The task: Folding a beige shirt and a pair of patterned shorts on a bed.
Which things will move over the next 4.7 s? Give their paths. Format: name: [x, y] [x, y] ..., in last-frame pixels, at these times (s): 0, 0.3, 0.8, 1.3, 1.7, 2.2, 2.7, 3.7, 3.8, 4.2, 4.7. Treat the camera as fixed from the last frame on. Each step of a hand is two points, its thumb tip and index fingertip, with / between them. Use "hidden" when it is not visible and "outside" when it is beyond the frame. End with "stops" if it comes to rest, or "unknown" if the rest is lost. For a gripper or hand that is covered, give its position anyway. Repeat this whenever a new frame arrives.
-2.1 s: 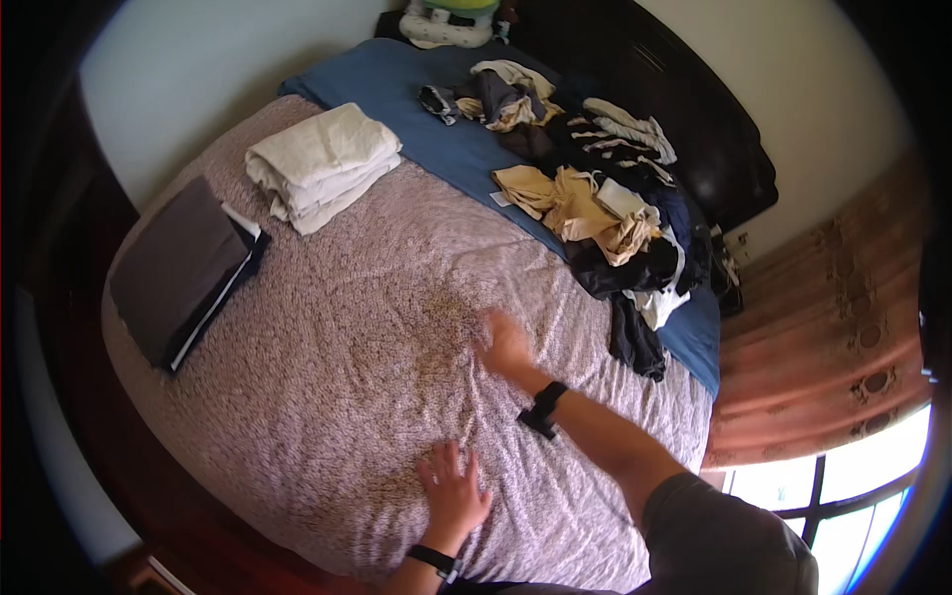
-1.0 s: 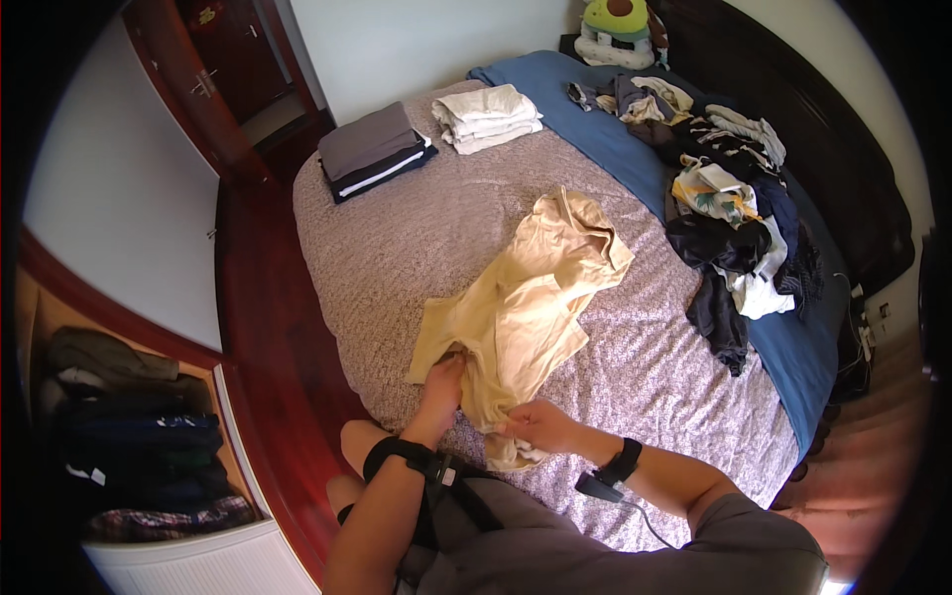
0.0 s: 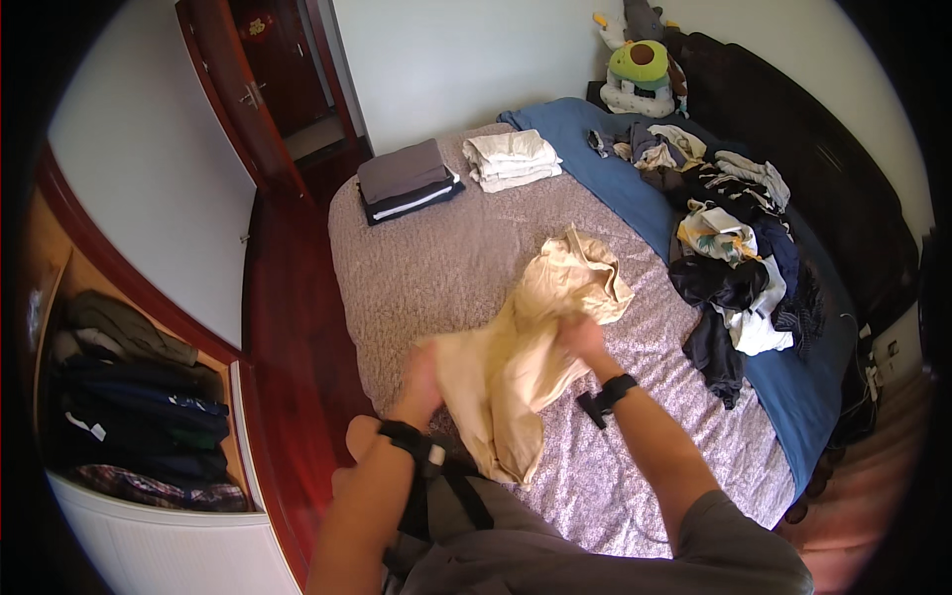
beige T-shirt: [521, 342] [517, 244] [513, 357] [504, 359] [508, 347] [510, 418] [503, 384] [517, 284] [520, 316] [525, 321] [529, 317]
left hand: [433, 343]/[439, 339] [292, 296]/[302, 278] [358, 353]/[351, 345] [457, 414]/[450, 403] [454, 389]/[453, 386] [457, 531]/[447, 528] [441, 463]/[430, 461] [473, 398]/[460, 391] [433, 450]/[426, 442] [322, 577]/[329, 580] outside
right hand: [558, 319]/[564, 316] [729, 252]/[720, 247] [692, 341]/[702, 331] [534, 422]/[540, 408] [585, 391]/[585, 389] [594, 553]/[582, 542] [586, 452]/[598, 457] [593, 377]/[610, 378] [588, 419]/[601, 420] [589, 434]/[598, 433] [589, 433]/[599, 429]

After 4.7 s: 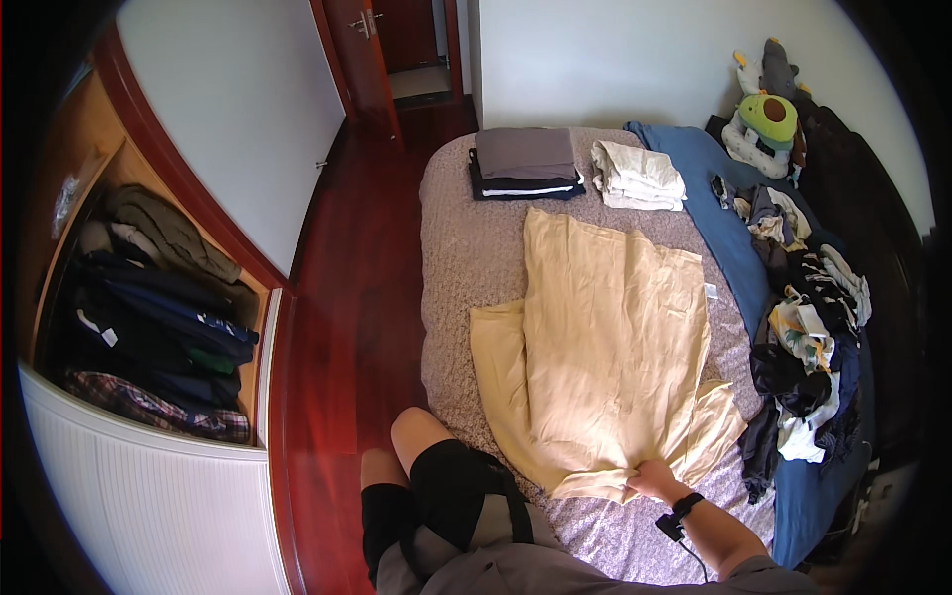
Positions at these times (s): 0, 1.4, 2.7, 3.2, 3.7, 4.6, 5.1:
beige T-shirt: [610, 350] [602, 355] [606, 360] [596, 353] [598, 357] [605, 365] [606, 370]
left hand: [327, 566]/[334, 570] [338, 578]/[345, 582] [306, 514]/[310, 519] [486, 331]/[477, 319] [393, 355]/[384, 360] [548, 483]/[541, 470] [537, 482]/[542, 465]
right hand: [626, 483]/[634, 481] [625, 482]/[631, 482] [626, 488]/[635, 487] [623, 480]/[630, 480] [623, 484]/[627, 482] [743, 445]/[741, 444] [610, 499]/[625, 486]

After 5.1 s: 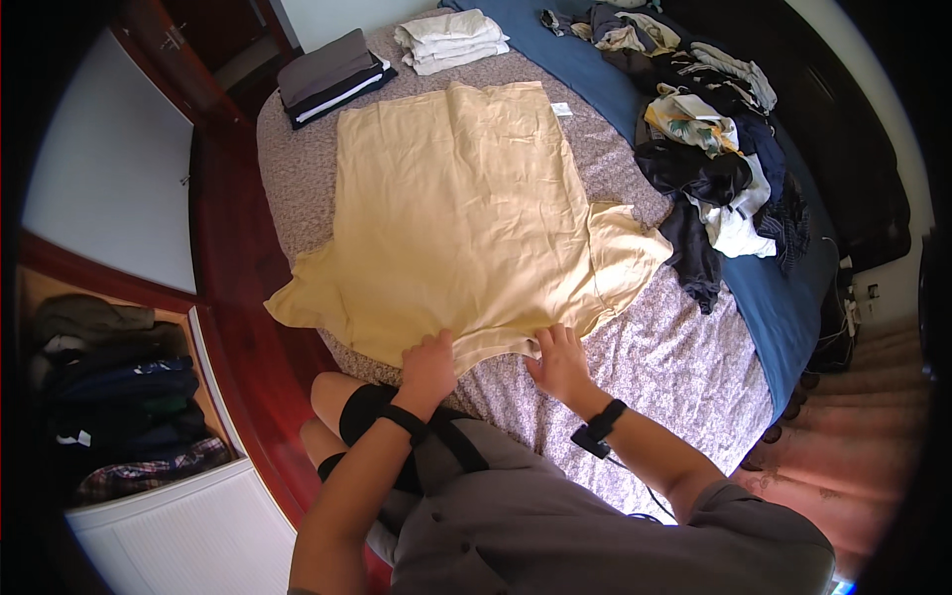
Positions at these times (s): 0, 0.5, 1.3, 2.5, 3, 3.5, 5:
beige T-shirt: [464, 220] [463, 219] [456, 228] [425, 221] [432, 205] [442, 195] [468, 204]
left hand: [446, 362]/[442, 343] [458, 356]/[458, 333] [446, 373]/[432, 360] [335, 323]/[339, 317] [308, 314]/[314, 309] [357, 323]/[361, 317] [392, 346]/[389, 335]
right hand: [533, 355]/[542, 335] [546, 340]/[548, 324] [547, 365]/[546, 357] [355, 289]/[346, 257] [331, 246]/[333, 241] [328, 245]/[327, 245] [414, 218]/[417, 223]

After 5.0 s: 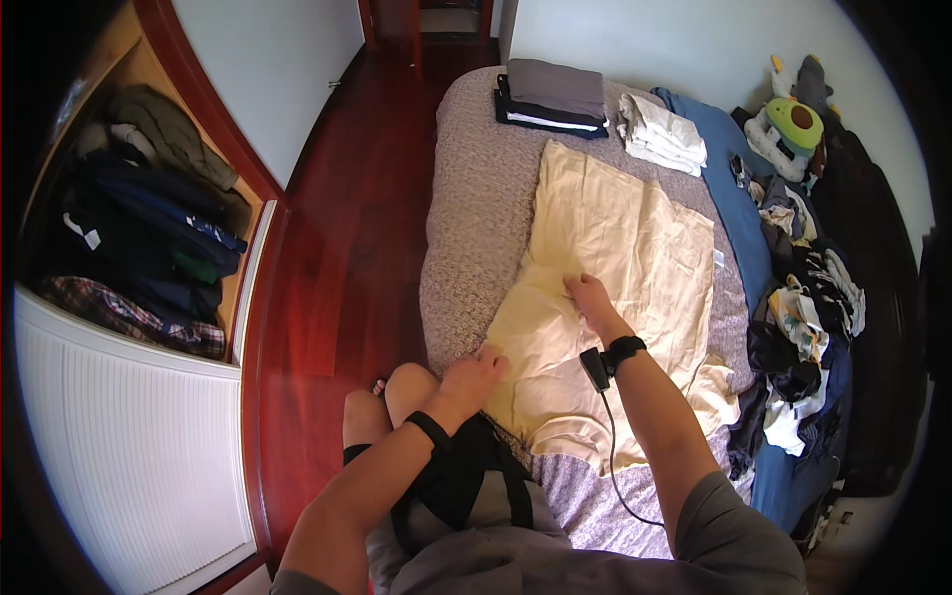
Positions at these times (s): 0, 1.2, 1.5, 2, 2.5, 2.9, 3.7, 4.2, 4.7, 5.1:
beige T-shirt: [622, 297] [613, 306] [610, 310] [615, 311] [613, 310] [601, 308] [610, 311] stops
left hand: [486, 378]/[489, 366] [517, 382]/[518, 342] [501, 416]/[504, 380] [467, 372]/[455, 373] [493, 383]/[495, 346] [490, 409]/[492, 363] [548, 435]/[565, 417] [562, 452]/[588, 424] [564, 454]/[590, 425] [571, 455]/[595, 421]
right hand: [565, 277]/[562, 282] [530, 322]/[548, 293] [529, 317]/[548, 289] [518, 264]/[527, 268] [525, 314]/[542, 283] [624, 339]/[648, 318] [716, 416]/[711, 411] [699, 390]/[701, 379] [642, 410]/[660, 379] [671, 410]/[692, 391]

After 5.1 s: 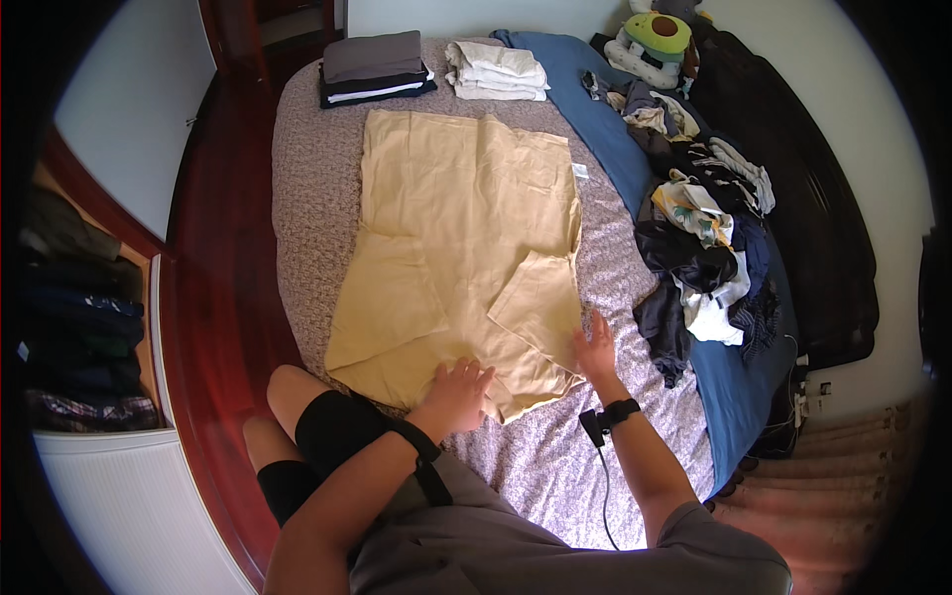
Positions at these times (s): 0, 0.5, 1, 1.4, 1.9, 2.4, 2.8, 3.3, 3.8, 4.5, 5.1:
beige T-shirt: [466, 253] [462, 253] [462, 257] [463, 256] [465, 267] [501, 288] [488, 293] [489, 290] [490, 293] [484, 260] [485, 262]
left hand: [474, 410]/[487, 369] [484, 423]/[495, 381] [360, 339]/[339, 309] [338, 352]/[328, 343] [340, 387]/[336, 346] [421, 454]/[425, 433] [420, 455]/[418, 447] [428, 443]/[426, 435] [422, 445]/[423, 441] [382, 324]/[385, 324] [389, 339]/[396, 337]
right hand: [570, 335]/[588, 310] [537, 294]/[556, 262] [535, 298]/[554, 270] [567, 363]/[569, 361] [602, 363]/[599, 361] [627, 366]/[626, 368] [633, 375]/[631, 366] [631, 382]/[627, 373] [634, 366]/[628, 359] [612, 282]/[613, 280] [619, 284]/[613, 285]

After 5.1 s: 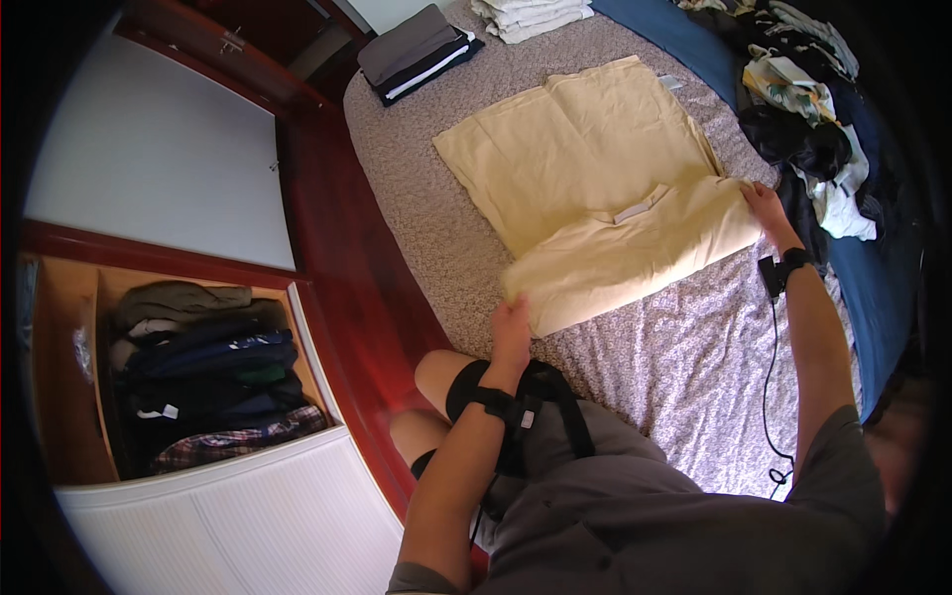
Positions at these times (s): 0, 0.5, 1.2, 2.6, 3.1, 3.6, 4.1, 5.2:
beige T-shirt: [598, 193] [598, 189] [596, 191] [588, 226] [588, 249] [588, 253] [594, 258] [586, 269]
left hand: [520, 294]/[527, 290] [510, 283]/[518, 280] [513, 263]/[519, 264] [494, 349]/[495, 355] [448, 301]/[443, 304] [434, 199]/[430, 196] [444, 186]/[440, 179] [427, 239]/[426, 240]
right hand: [740, 186]/[735, 189] [736, 197]/[741, 204] [714, 183]/[723, 181] [748, 291]/[746, 297] [733, 249]/[737, 254] [688, 145]/[698, 134] [683, 128]/[681, 120] [732, 168]/[732, 169]

